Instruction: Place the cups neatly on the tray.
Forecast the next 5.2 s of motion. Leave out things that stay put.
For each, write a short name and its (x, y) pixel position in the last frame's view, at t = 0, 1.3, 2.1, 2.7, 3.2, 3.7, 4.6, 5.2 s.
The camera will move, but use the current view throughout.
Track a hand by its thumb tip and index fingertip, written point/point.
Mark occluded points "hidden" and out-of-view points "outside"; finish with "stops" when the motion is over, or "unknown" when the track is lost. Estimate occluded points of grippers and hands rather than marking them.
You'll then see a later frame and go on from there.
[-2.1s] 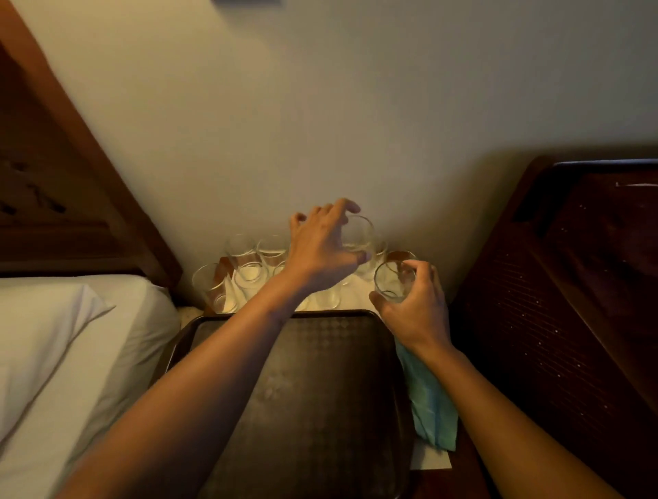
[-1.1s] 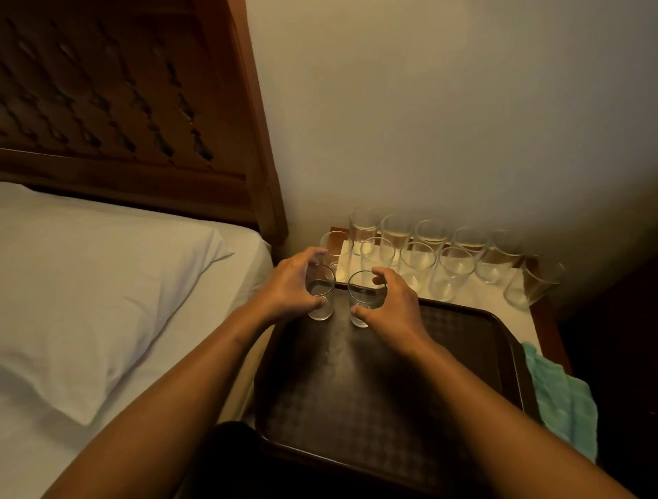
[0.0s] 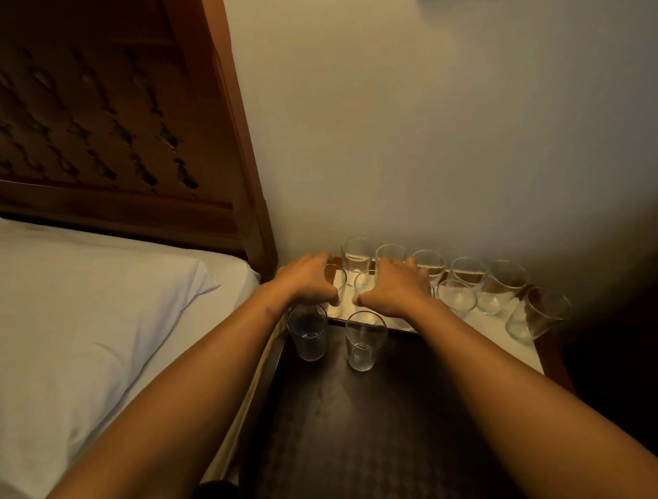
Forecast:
clear drinking glass: (331, 285) (433, 350) (424, 351) stops
clear drinking glass: (367, 289) (481, 365) stops
clear drinking glass: (414, 298) (414, 298) (414, 298) (414, 297) (383, 243) (293, 388) stops
clear drinking glass: (453, 301) (453, 301) (453, 301) (451, 305) (455, 265) (355, 392) (353, 401) (356, 400)
left hand: (339, 303)/(330, 259) (438, 364)/(433, 317) (440, 296)/(416, 266) (425, 311)/(409, 279) (405, 255)/(373, 202) (309, 402)/(295, 344) (302, 408)/(296, 349) (352, 278)/(343, 250)
right hand: (353, 299)/(379, 266) (472, 380)/(489, 322) (475, 310)/(495, 279) (438, 317)/(462, 277) (435, 275)/(471, 226) (339, 412)/(362, 347) (338, 421)/(361, 359) (394, 283)/(405, 260)

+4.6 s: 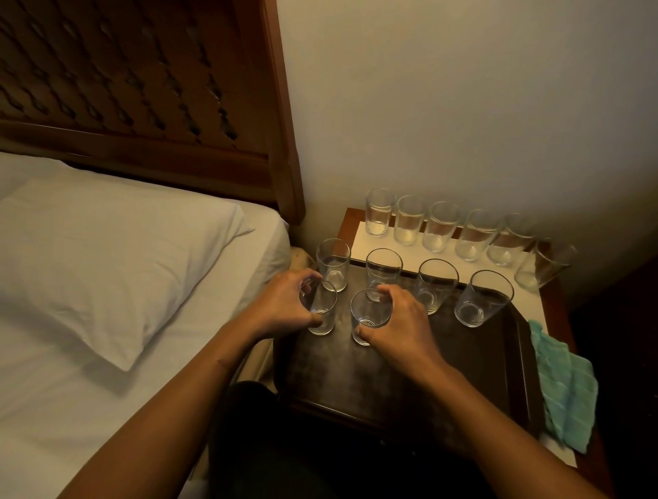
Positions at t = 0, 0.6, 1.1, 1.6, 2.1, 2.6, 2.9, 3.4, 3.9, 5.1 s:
clear drinking glass: (378, 212) (378, 212) (381, 213) (382, 165) (446, 286) (439, 335) (437, 335) (434, 333) (430, 330) (430, 330)
clear drinking glass: (409, 220) (409, 220) (408, 220) (428, 172) (499, 288) (495, 348) (493, 349) stops
clear drinking glass: (476, 235) (476, 235) (476, 235) (476, 235) (476, 235) (476, 235) (476, 235) (476, 235) (476, 235) (497, 200)
clear drinking glass: (544, 264) (544, 264) (544, 264) (544, 264) (544, 264) (544, 264) (544, 264) (544, 264) (544, 264) (583, 219)
left hand: (327, 318)/(323, 275) (375, 214)/(368, 191) (385, 219)/(388, 186) (395, 171)/(386, 129) (473, 296)/(461, 239) (448, 349)/(453, 303) (446, 346)/(452, 302) (439, 349)/(453, 303) (457, 303)/(467, 258) (524, 205)/(519, 162)
right hand: (356, 329)/(379, 285) (412, 220)/(424, 202) (401, 225)/(412, 196) (415, 177)/(440, 137) (485, 293)/(504, 238) (487, 362)/(503, 310) (482, 358)/(501, 310) (475, 353)/(502, 307) (533, 291)/(541, 283) (568, 219)/(615, 184)

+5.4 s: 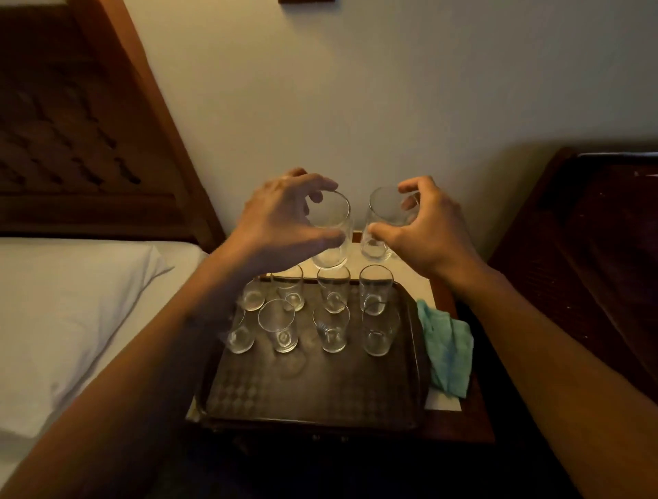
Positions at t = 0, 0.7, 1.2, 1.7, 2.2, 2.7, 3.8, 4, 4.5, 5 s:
clear drinking glass: (341, 235) (341, 235) (341, 235) (341, 235) (341, 235) (344, 235) (218, 291) (221, 342) (238, 372) (280, 287)
clear drinking glass: (329, 229) (328, 373) (332, 371) stops
clear drinking glass: (397, 237) (397, 237) (397, 237) (397, 237) (397, 237) (395, 239) (276, 303) (272, 350) (282, 370) (317, 289)
clear drinking glass: (389, 219) (382, 370) stops
left hand: (348, 231)/(340, 183) (340, 386)/(339, 333) (348, 390)/(342, 331) (347, 355)/(338, 315) (352, 230)/(344, 207) (350, 232)/(346, 209) (222, 300)/(212, 249) (223, 353)/(218, 301) (235, 385)/(238, 337) (206, 320)/(208, 304)
right hand: (369, 223)/(400, 185) (367, 388)/(377, 339) (363, 389)/(382, 342) (371, 359)/(390, 325) (385, 235)/(396, 208) (391, 242)/(395, 216) (248, 321)/(259, 258) (248, 369)/(251, 309) (258, 392)/(264, 338) (268, 326)/(279, 308)

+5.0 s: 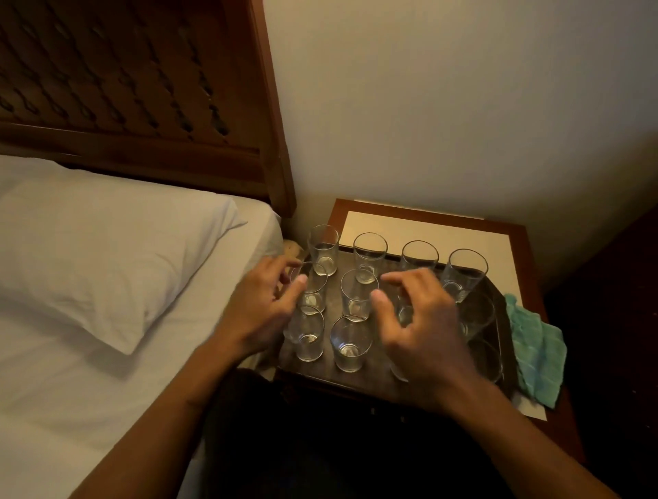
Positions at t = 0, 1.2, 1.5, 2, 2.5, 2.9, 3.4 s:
dark brown serving tray: (390, 329) (386, 320) (390, 295) (413, 262) (421, 260) stops
teal cloth: (537, 351) (537, 351) (537, 351) (537, 351) (537, 351) (537, 351) (522, 347)
left hand: (304, 277)/(301, 262) (289, 277)/(300, 271) (301, 256)/(314, 251) (332, 227)/(339, 223) (329, 233)/(336, 237) (332, 232)/(338, 244) (328, 259)/(321, 251)
right hand: (372, 294)/(379, 277) (492, 310)/(508, 304) (492, 287)/(503, 281) (506, 254)/(520, 247) (516, 262)/(523, 265) (516, 260)/(527, 262) (532, 308)/(549, 307)

